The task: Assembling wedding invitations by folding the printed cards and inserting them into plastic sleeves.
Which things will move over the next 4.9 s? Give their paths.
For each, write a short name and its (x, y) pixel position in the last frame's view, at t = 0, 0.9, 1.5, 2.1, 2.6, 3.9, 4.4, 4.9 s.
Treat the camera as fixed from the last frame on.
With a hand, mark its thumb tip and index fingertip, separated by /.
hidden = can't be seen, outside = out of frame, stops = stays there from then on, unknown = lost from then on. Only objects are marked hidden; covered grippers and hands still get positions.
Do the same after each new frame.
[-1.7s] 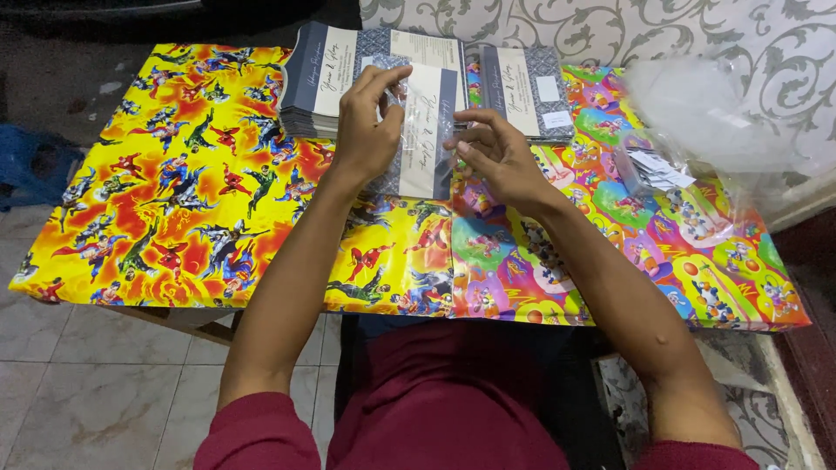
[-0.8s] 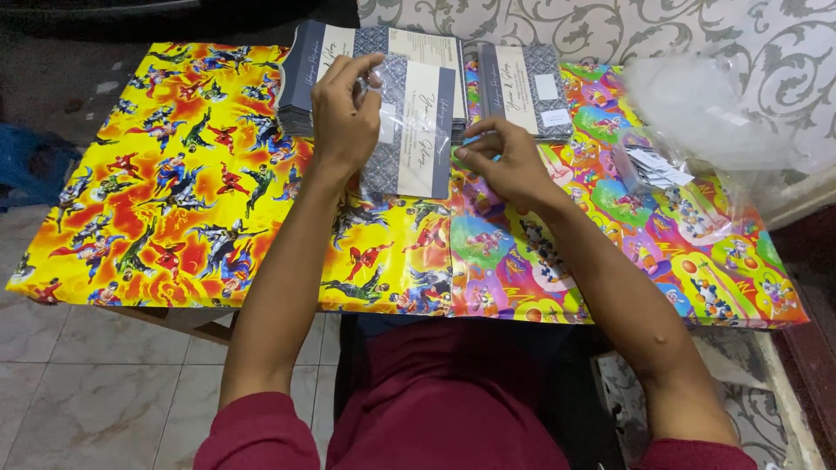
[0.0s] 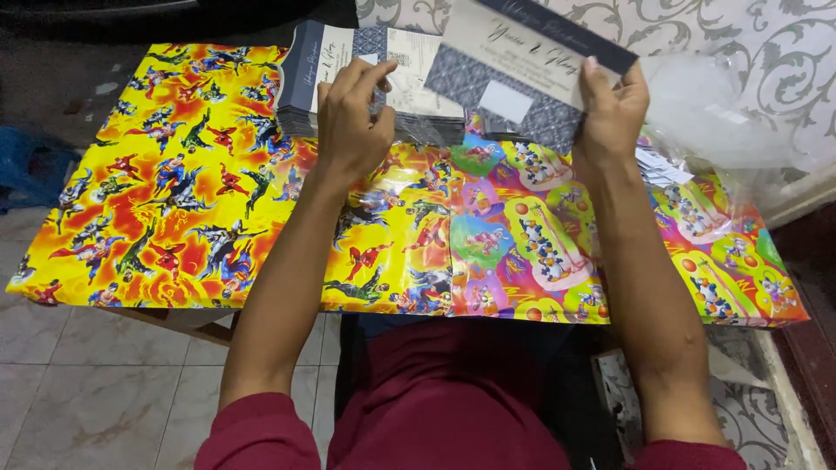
navy and cream invitation in clear sleeve: (525, 72) (480, 116) (475, 134) (488, 123) (488, 124) (437, 135) stops
left hand: (384, 107)/(395, 65) (396, 108)/(401, 58) (408, 125)/(418, 79) (439, 191)/(412, 63) (434, 188)/(424, 72) (444, 194)/(438, 84) (459, 199)/(441, 83) (446, 194)/(425, 79)
right hand: (587, 61)/(599, 52) (536, 84)/(539, 72) (522, 97)/(520, 88) (537, 89)/(538, 78) (535, 91)/(537, 77) (515, 102)/(508, 87) (502, 107)/(497, 109) (509, 105)/(503, 102)

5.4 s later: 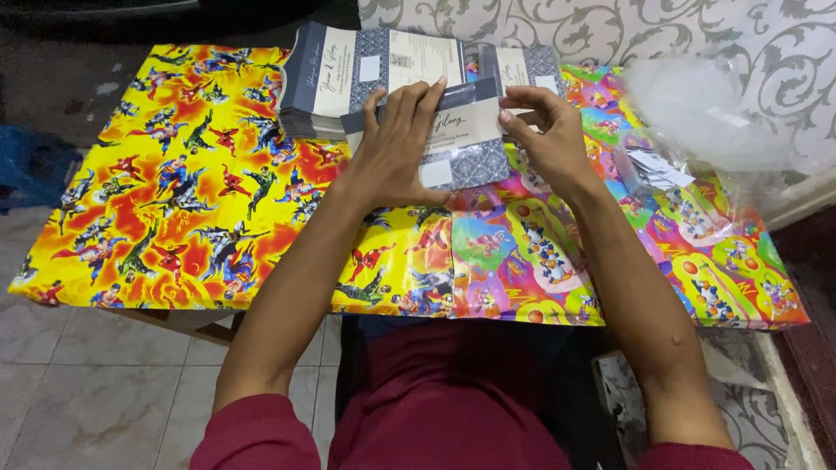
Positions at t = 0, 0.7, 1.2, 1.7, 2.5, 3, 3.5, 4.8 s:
navy and cream invitation in clear sleeve: (427, 140) (413, 154) (411, 153) (405, 170) (400, 165) (400, 165) (405, 168) (404, 160)
small white paper label: hidden hidden hidden hidden hidden (657, 105) (504, 122) (444, 182)
left hand: (460, 202)/(440, 84) (467, 205)/(454, 94) (466, 204)/(446, 90) (442, 133)/(423, 91) (429, 122)/(415, 117) (432, 121)/(418, 119) (439, 122)/(427, 121) (429, 108)/(414, 105)
right hand: (502, 115)/(506, 94) (484, 129)/(480, 123) (483, 132)/(479, 123) (574, 123)/(585, 114) (657, 139)/(665, 144) (651, 102)/(656, 95) (512, 123)/(516, 110) (481, 143)/(498, 107)

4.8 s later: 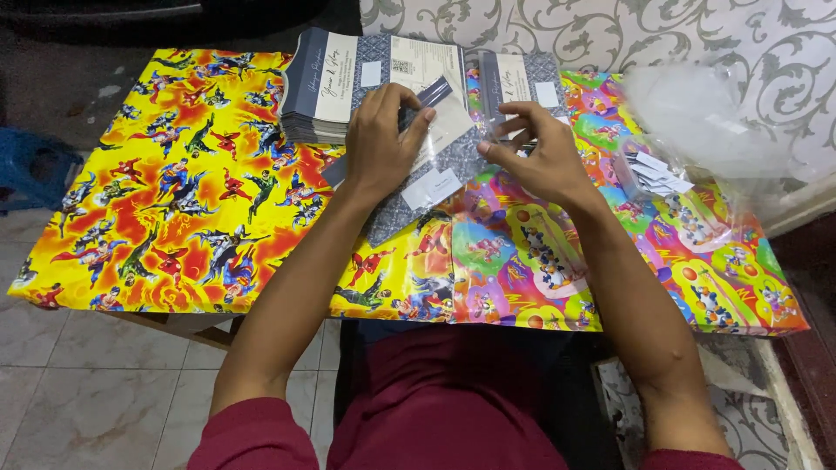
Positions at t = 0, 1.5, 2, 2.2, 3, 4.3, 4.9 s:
navy and cream invitation in clear sleeve: (405, 162) (466, 233) stops
small white paper label: (444, 184) (492, 213) stops
left hand: (430, 111)/(415, 108) (422, 165)/(428, 151) (417, 173)/(425, 160) (419, 172)/(427, 157) (421, 175)/(431, 164) (419, 185)/(433, 177) (411, 181)/(424, 177)
right hand: (481, 146)/(499, 110) (488, 163)/(479, 158) (481, 169)/(473, 160) (479, 171)/(469, 159) (481, 172)/(471, 166) (486, 177)/(473, 174) (496, 195)/(475, 177)

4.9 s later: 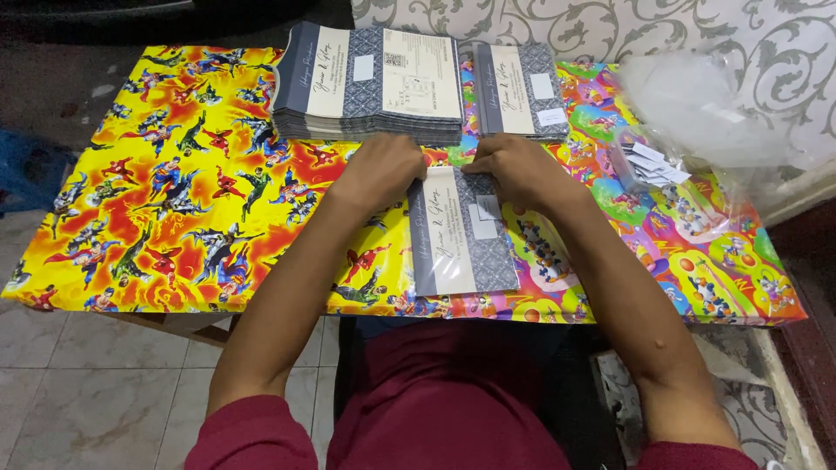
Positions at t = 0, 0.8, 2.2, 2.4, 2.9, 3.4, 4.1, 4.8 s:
navy and cream invitation in clear sleeve: (461, 230) (487, 229) (512, 220) stops
small white paper label: (487, 208) (506, 205) hidden hidden hidden hidden (522, 190) hidden
left hand: (405, 176)/(418, 171) (409, 186)/(421, 192) (416, 182)/(436, 175) (415, 188)/(434, 183) (415, 191)/(433, 188) (417, 191)/(429, 194) stops
right hand: (491, 189)/(470, 171) (497, 176)/(487, 171) (442, 169)/(466, 176) (442, 172)/(465, 176) (440, 182)/(466, 176) (451, 176)/(478, 174) (509, 154)/(533, 155) (485, 151)/(502, 157)

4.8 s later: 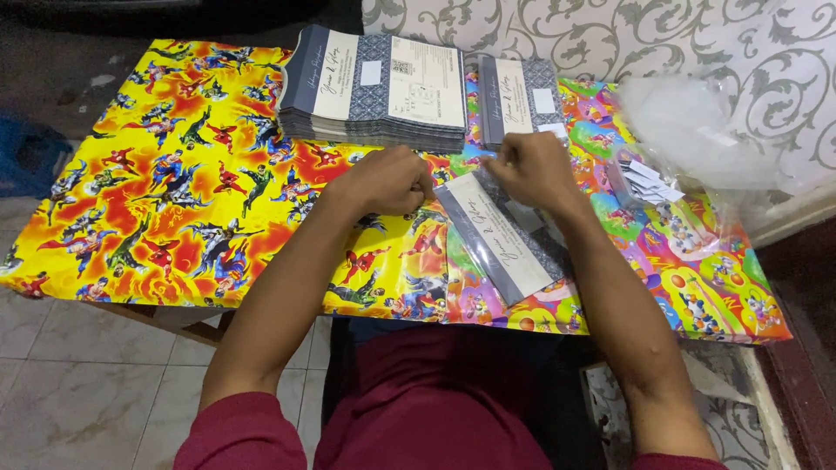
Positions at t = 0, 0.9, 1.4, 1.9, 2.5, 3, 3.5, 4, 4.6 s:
right hand: (487, 161)/(503, 167) (443, 185)/(466, 194) (442, 186)/(469, 191) (461, 179)/(486, 185) (500, 168)/(524, 176) (509, 160)/(530, 171) (440, 189)/(469, 196) (461, 183)/(489, 186) (497, 166)/(524, 176)

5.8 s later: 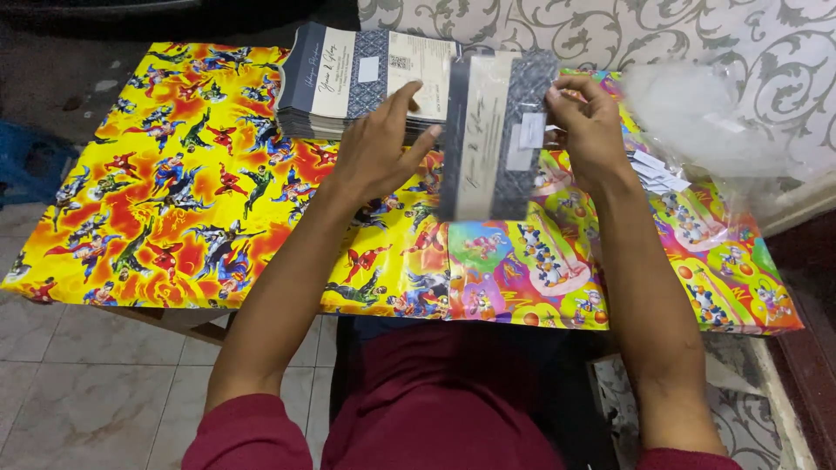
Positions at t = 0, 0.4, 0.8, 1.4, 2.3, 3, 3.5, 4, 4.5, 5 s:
navy and cream invitation in clear sleeve: (496, 136) (506, 105) (501, 83) (472, 118) (471, 90) (474, 69) (477, 70) (469, 68) (554, 52) (530, 88)
small white paper label: (532, 131) (501, 171) (463, 160) (408, 141) (436, 160) (456, 144) (467, 143) (473, 135) (577, 92) (563, 118)
left hand: (437, 128)/(419, 83) (446, 148)/(442, 112) (432, 129)/(431, 122) (407, 87)/(406, 62) (415, 94)/(416, 90) (408, 87)/(404, 77) (417, 94)/(409, 83) (414, 90)/(406, 82) (412, 96)/(398, 66) (410, 95)/(397, 68)
right hand: (549, 92)/(552, 93) (570, 78)/(574, 77) (562, 84)/(576, 68) (518, 141)/(511, 111) (544, 95)/(556, 66) (463, 138)/(482, 132) (454, 148)/(494, 136) (462, 148)/(498, 131) (571, 99)/(589, 71) (560, 122)/(567, 92)

